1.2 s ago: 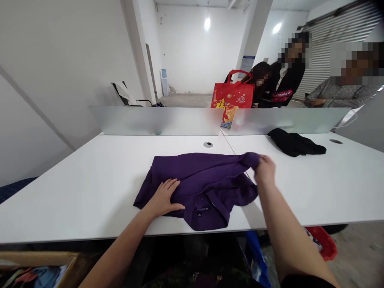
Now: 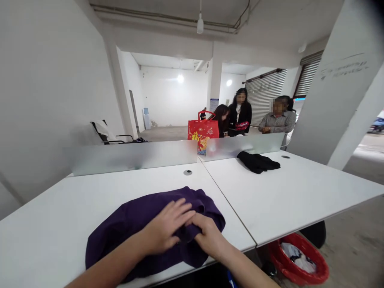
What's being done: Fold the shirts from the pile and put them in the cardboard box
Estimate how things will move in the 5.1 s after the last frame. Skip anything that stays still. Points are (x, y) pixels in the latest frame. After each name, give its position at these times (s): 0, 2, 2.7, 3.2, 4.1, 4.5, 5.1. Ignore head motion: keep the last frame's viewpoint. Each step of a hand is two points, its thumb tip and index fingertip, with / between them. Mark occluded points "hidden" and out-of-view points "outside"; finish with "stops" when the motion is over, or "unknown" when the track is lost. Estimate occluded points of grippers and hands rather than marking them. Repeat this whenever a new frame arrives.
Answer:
purple button-up shirt: (153, 220) (151, 225) (172, 230) (174, 231) (175, 232) (167, 233) (175, 224)
left hand: (174, 230)/(189, 208) (70, 255)/(66, 242) (126, 235)/(133, 218) (154, 183)/(156, 182) (153, 196)/(154, 197) (98, 184)/(101, 183) (74, 202)/(68, 200)
right hand: (193, 228)/(187, 230) (200, 211)/(198, 198) (232, 208)/(230, 201) (230, 207)/(228, 206) (200, 201)/(198, 196) (186, 188)/(187, 182) (232, 177)/(230, 179)

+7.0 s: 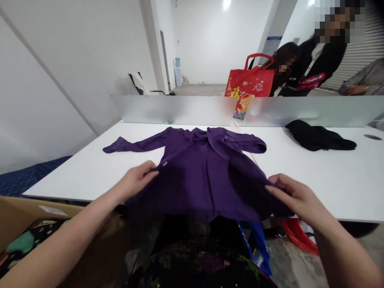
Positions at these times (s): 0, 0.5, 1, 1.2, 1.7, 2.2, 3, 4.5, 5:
left hand: (151, 170)/(148, 171) (167, 186)/(169, 178) (170, 198)/(172, 198) (185, 139)/(188, 140) (184, 132)/(185, 133) (190, 135)/(191, 136) (197, 134)/(198, 136) (196, 145)/(197, 142) (169, 140)/(168, 140)
right hand: (270, 186)/(272, 187) (247, 187)/(244, 180) (261, 182)/(258, 184) (230, 142)/(226, 140) (212, 131)/(212, 130) (212, 133)/(212, 133) unknown

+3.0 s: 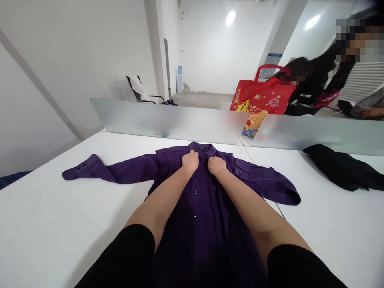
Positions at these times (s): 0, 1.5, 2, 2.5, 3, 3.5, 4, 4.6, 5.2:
purple button-up shirt: (203, 204) (206, 206) (208, 206) (207, 210) (203, 208) (204, 207) (204, 205) (210, 221) (216, 235)
left hand: (196, 156)/(198, 157) (195, 175)/(196, 169) (158, 162)/(158, 160) (154, 159)/(154, 156) unknown

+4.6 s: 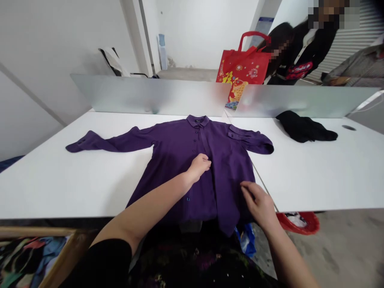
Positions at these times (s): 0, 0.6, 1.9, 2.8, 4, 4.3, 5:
purple button-up shirt: (198, 164) (201, 170) (198, 171) (194, 172) (194, 172) (195, 171) (193, 169)
left hand: (211, 162)/(209, 159) (225, 182)/(224, 167) (205, 212)/(211, 208) (200, 233)/(210, 231) (207, 199)/(207, 186) (199, 196)/(206, 191) (159, 193)/(160, 192)
right hand: (242, 190)/(237, 187) (249, 185)/(246, 184) (245, 180)/(243, 180) (203, 163)/(202, 166) (205, 154)/(203, 155) (203, 154)/(200, 156) (235, 169)/(236, 166)

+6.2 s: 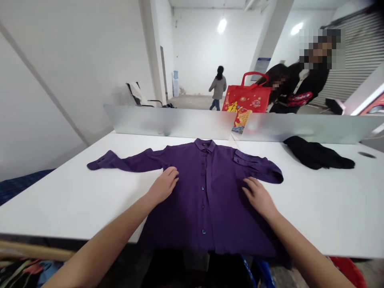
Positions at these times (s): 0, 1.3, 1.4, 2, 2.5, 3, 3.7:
left hand: (176, 179)/(179, 176) (204, 167)/(204, 162) (197, 167)/(198, 163) (174, 160)/(170, 161) (171, 151)/(175, 151) (180, 167)/(180, 159) (184, 171)/(181, 161)

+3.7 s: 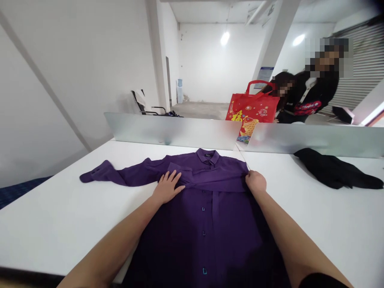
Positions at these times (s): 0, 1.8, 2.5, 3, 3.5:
right hand: (249, 175)/(247, 176) (226, 189)/(225, 188) (237, 185)/(240, 172) (239, 174)/(239, 170) (241, 178)/(242, 171)

